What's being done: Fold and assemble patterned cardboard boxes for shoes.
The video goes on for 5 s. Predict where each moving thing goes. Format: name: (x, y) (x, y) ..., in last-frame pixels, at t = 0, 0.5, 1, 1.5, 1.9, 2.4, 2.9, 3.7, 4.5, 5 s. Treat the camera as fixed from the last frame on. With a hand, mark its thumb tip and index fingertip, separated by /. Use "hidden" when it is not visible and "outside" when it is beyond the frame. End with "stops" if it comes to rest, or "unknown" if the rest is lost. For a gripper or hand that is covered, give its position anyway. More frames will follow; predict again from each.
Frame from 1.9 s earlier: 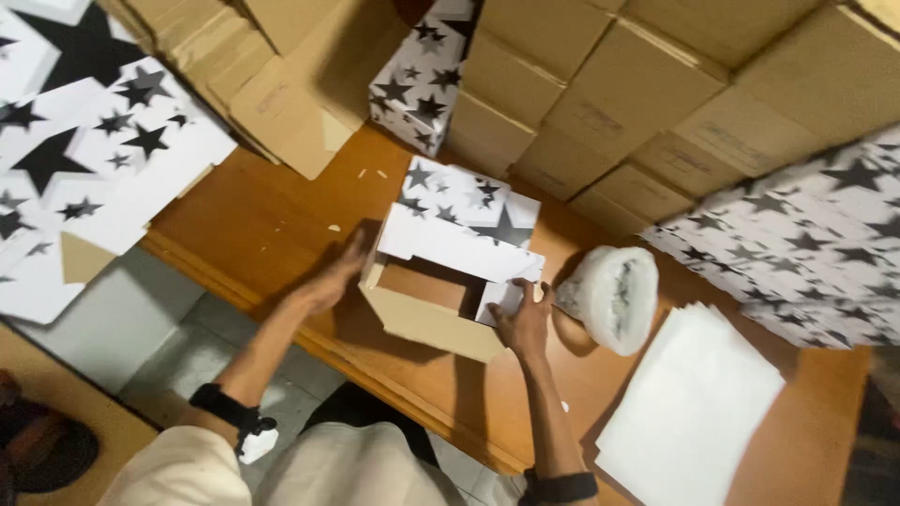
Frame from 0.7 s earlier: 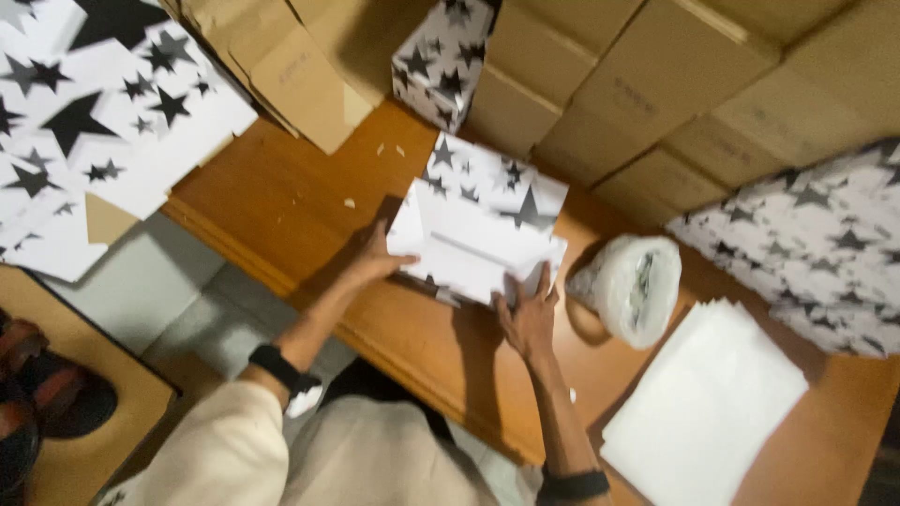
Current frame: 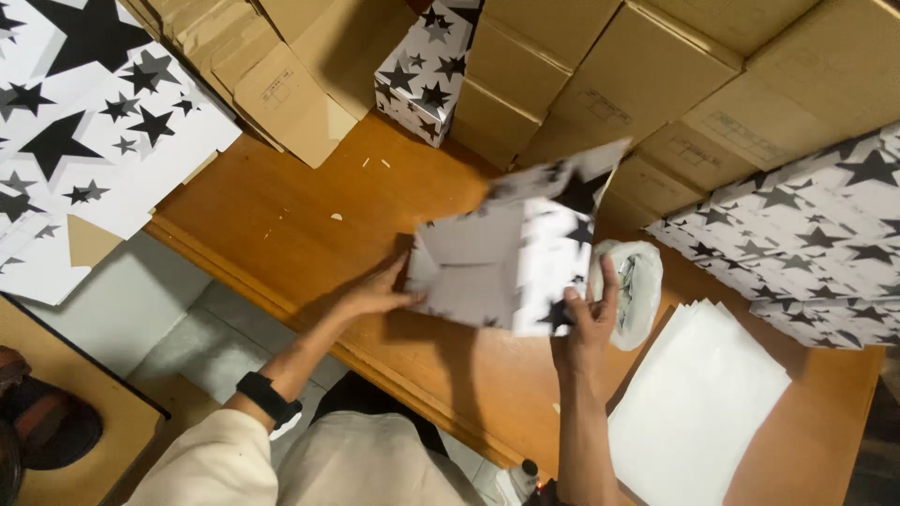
white shoe box with black stars: (506, 260) (480, 284) (497, 293) (495, 282) (486, 279) (486, 269) (486, 277) (484, 306) (493, 292) (489, 282)
left hand: (418, 293)/(405, 245) (381, 255)/(364, 237) (437, 321)/(439, 320) (454, 290)/(462, 273) (415, 306)/(404, 253) (411, 297)/(400, 241) (418, 247)/(409, 208) (415, 337)/(429, 264) (436, 312)/(449, 270) (448, 321)/(445, 257)
right hand: (577, 290)/(597, 260) (466, 320)/(459, 307) (509, 331)/(509, 329) (565, 315)/(576, 303) (532, 354)/(553, 324) (518, 348)/(541, 315) (565, 306)/(595, 286) (506, 378)/(536, 338) (501, 356)/(518, 334) (477, 347)/(496, 322)

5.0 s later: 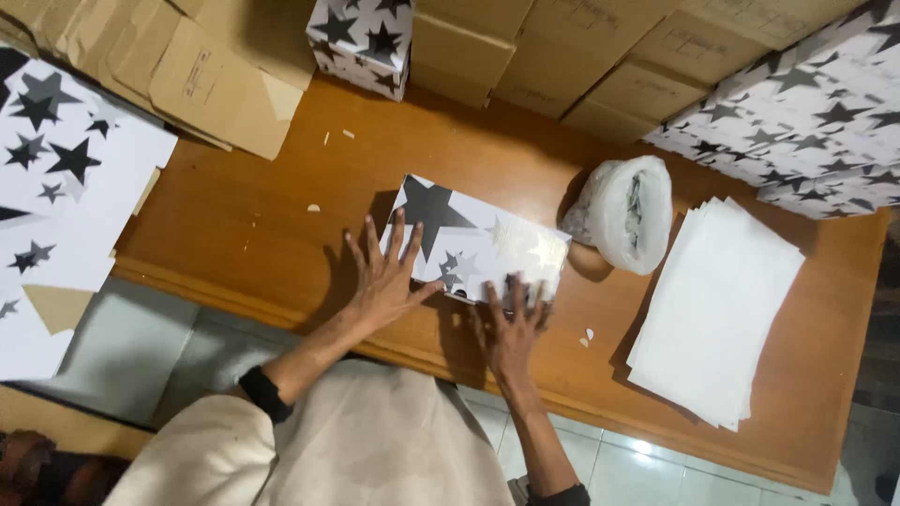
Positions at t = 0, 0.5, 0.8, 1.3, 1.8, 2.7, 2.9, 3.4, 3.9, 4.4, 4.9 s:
white shoe box with black stars: (475, 245) (480, 254) (481, 253) (490, 254) (472, 261) (289, 77) outside outside outside stops
left hand: (441, 295)/(422, 228) (441, 300)/(433, 236) (444, 309)/(434, 237) (443, 301)/(429, 232) (420, 285)/(371, 237) (276, 193)/(252, 166) (262, 75)/(261, 60) (284, 11)/(291, 33) (364, 143)/(368, 144) (391, 316)/(385, 267) (239, 286)/(202, 274)
right hand: (476, 313)/(491, 284) (471, 316)/(467, 299) (468, 318)/(462, 298) (460, 312)/(464, 291) (520, 263)/(549, 234) (386, 198)/(389, 171) (367, 126)/(389, 91) (364, 90)/(383, 60) (405, 245)/(412, 223) (416, 287)/(419, 273) (331, 305)/(317, 275)

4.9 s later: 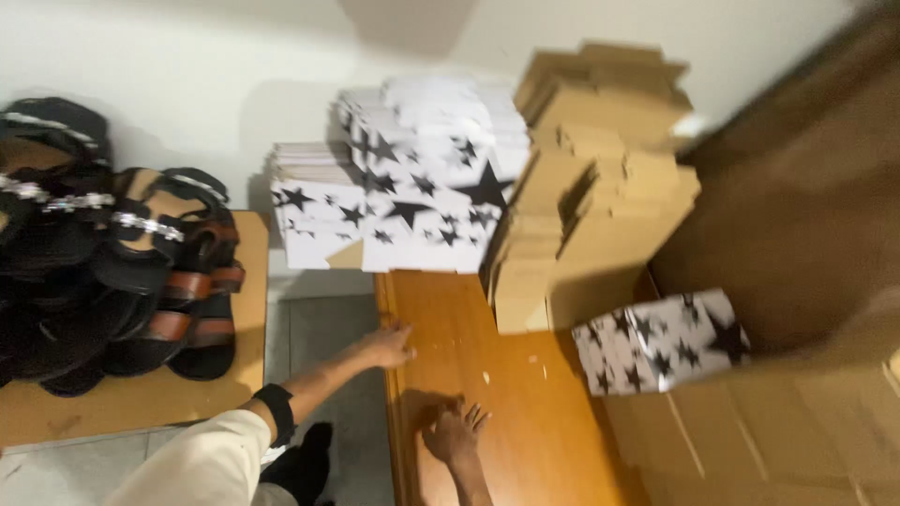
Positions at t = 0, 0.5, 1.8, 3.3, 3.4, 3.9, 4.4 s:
white shoe box with black stars: (433, 218) (437, 207) (590, 474) outside outside outside outside
left hand: (414, 353)/(408, 323) (394, 190)/(367, 156) (512, 390)/(526, 403) outside outside (525, 461)/(531, 413) (503, 500)/(520, 474)
right hand: (427, 430)/(443, 404) (423, 284)/(444, 262) outside outside outside outside outside

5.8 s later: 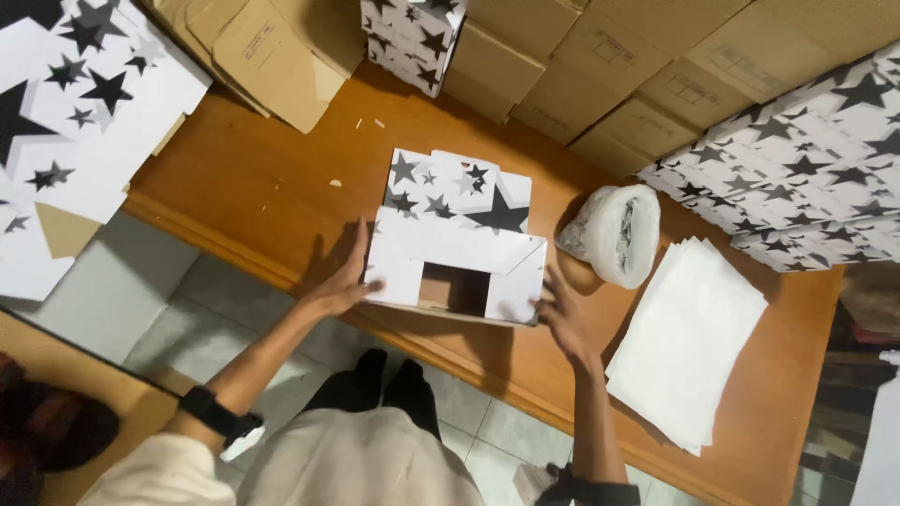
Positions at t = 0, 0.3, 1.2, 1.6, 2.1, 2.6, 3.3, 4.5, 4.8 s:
white shoe box with black stars: (457, 250) (460, 253) (460, 231) (507, 286) (485, 316) (484, 241) (505, 242) (482, 199) (482, 199)
small white sachet: hidden hidden hidden hidden hidden hidden (606, 237) (464, 245) (464, 245)
left hand: (387, 285)/(359, 220) (403, 272)/(357, 223) (373, 266)/(369, 258) (348, 238)/(351, 245) (415, 302)/(400, 274) (452, 273)/(460, 252) (467, 318)/(468, 280) (383, 244)/(384, 203) (451, 253)/(467, 249)
right hand: (539, 290)/(557, 264) (507, 304)/(536, 272) (552, 288)/(544, 271) (444, 325)/(462, 271) (508, 343)/(512, 338) (475, 297)/(478, 279) (608, 253)/(618, 230) (561, 308)/(564, 302) (607, 356)/(626, 355)

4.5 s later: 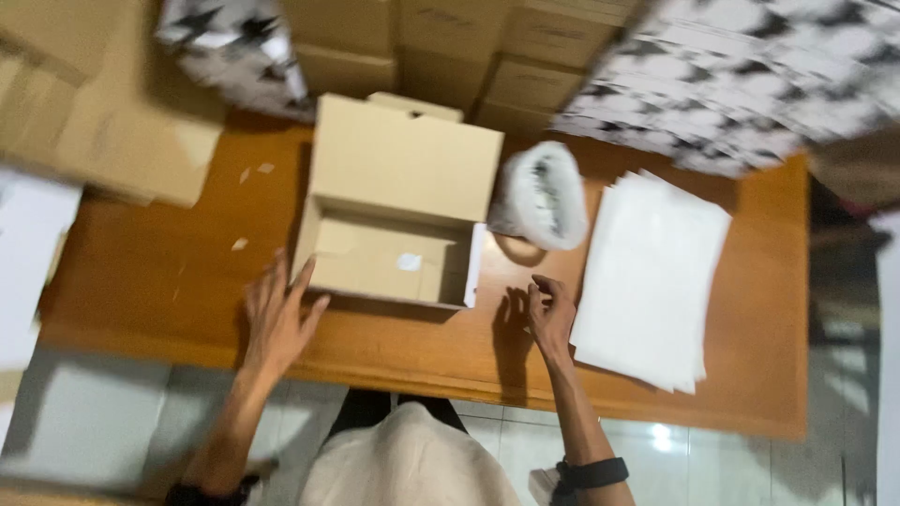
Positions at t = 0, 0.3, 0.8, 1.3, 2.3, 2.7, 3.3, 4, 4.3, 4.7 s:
white shoe box with black stars: (397, 225) (397, 225) (397, 225) (397, 225) (397, 225) (397, 225) (397, 225) (400, 274) (416, 270) (405, 271)
white tissue paper sheet: (651, 281) (663, 278) (648, 247) (419, 249) (421, 230) (417, 251) (411, 268) (400, 280) stops
left hand: (324, 299)/(307, 258) (400, 276)/(416, 264) (433, 303)/(430, 274) (357, 262)/(348, 252) (366, 271)/(384, 260) (376, 291)/(375, 282) (379, 264)/(376, 252) (334, 261)/(300, 209) (360, 306)/(332, 247) (357, 287)/(327, 236)
right hand: (533, 285)/(535, 277) (596, 315)/(614, 307) (632, 284)/(640, 271) (368, 317)/(368, 278) (435, 282)/(431, 279) (429, 289)/(426, 255) (436, 260)/(438, 248) (513, 251)/(492, 233) (486, 314)/(487, 264) (471, 304)/(503, 254)

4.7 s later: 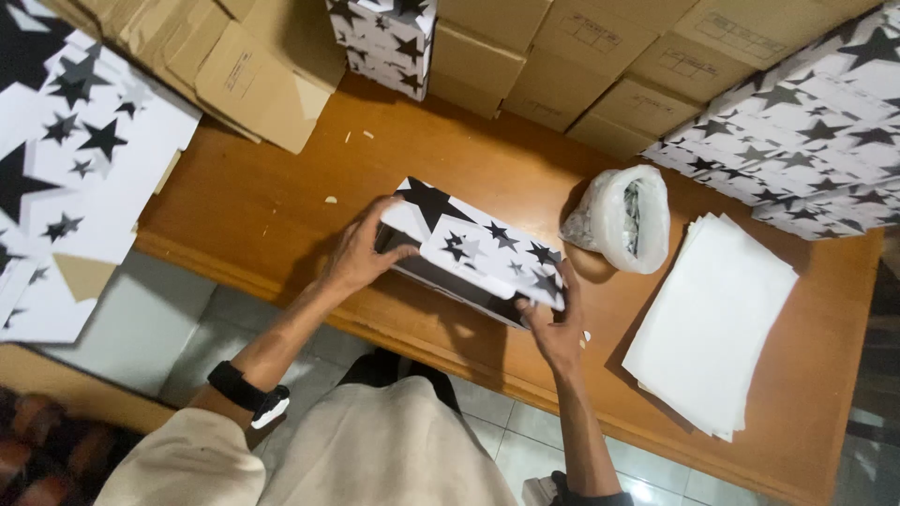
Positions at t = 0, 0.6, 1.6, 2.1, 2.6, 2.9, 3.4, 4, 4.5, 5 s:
white shoe box with black stars: (471, 253) (460, 251) (468, 234) (475, 225) (473, 228) (475, 227) (482, 230) (485, 230) (478, 231) (477, 228)
left hand: (418, 257)/(404, 202) (389, 208)/(385, 164) (397, 249)/(406, 219) (431, 253)/(420, 218) (417, 249)/(411, 226) (420, 247)/(412, 219) (431, 263)/(420, 231) (434, 253)/(425, 220) (435, 273)/(453, 246) (445, 272)/(449, 235)
right hand: (520, 302)/(562, 263) (524, 282)/(543, 260) (487, 295)/(512, 283) (495, 283)/(518, 274) (494, 283)/(511, 274) (492, 280)/(508, 274) (476, 292)/(475, 274) (470, 287)/(469, 267) stops

